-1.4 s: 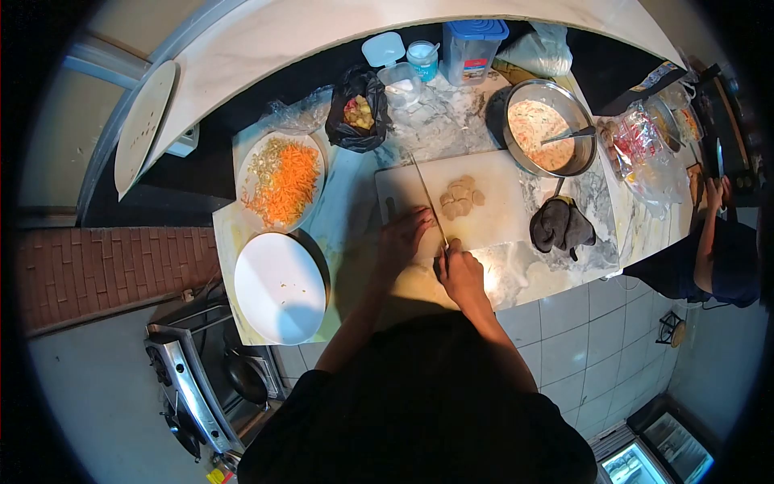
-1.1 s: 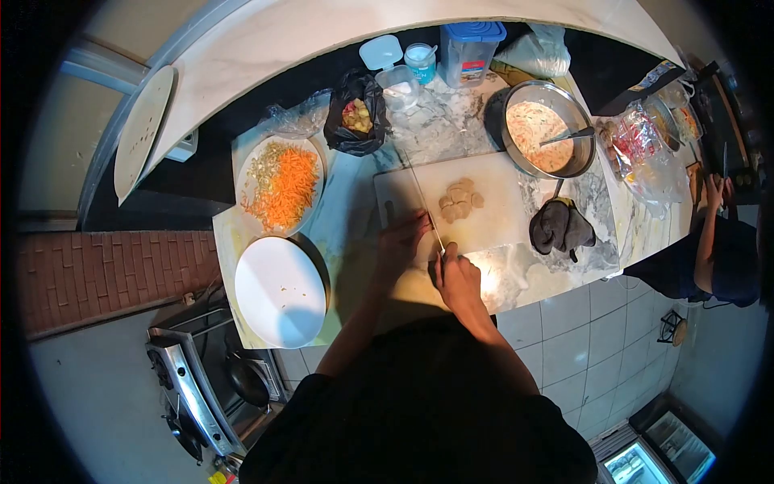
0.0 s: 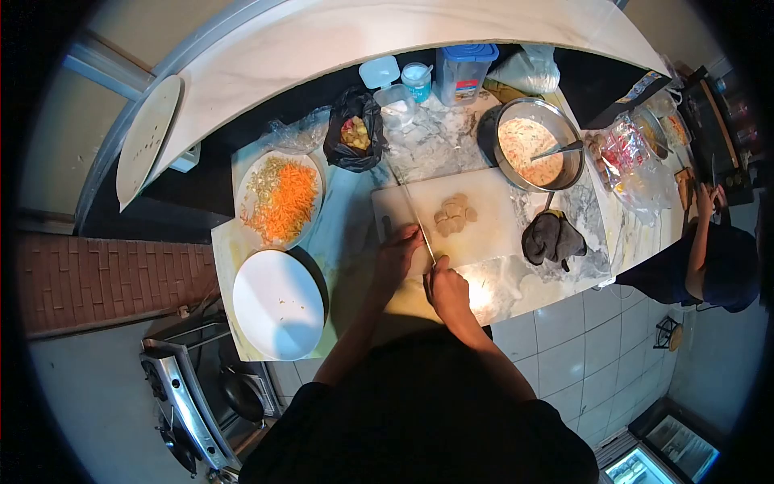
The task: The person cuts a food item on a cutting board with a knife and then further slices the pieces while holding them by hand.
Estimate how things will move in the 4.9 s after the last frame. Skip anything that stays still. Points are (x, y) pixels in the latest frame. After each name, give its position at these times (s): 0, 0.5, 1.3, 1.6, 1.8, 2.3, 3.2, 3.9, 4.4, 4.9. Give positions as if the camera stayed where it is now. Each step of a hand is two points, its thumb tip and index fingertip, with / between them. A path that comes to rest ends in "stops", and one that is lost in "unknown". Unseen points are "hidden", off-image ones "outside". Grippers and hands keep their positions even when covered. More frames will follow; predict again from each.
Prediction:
right hand: (429, 267)/(441, 266) (430, 265)/(442, 265) (437, 268)/(444, 262) (447, 268)/(453, 262) (446, 267)/(453, 259) (438, 261)/(450, 262) (435, 267)/(446, 268) (435, 263)/(446, 264) stops

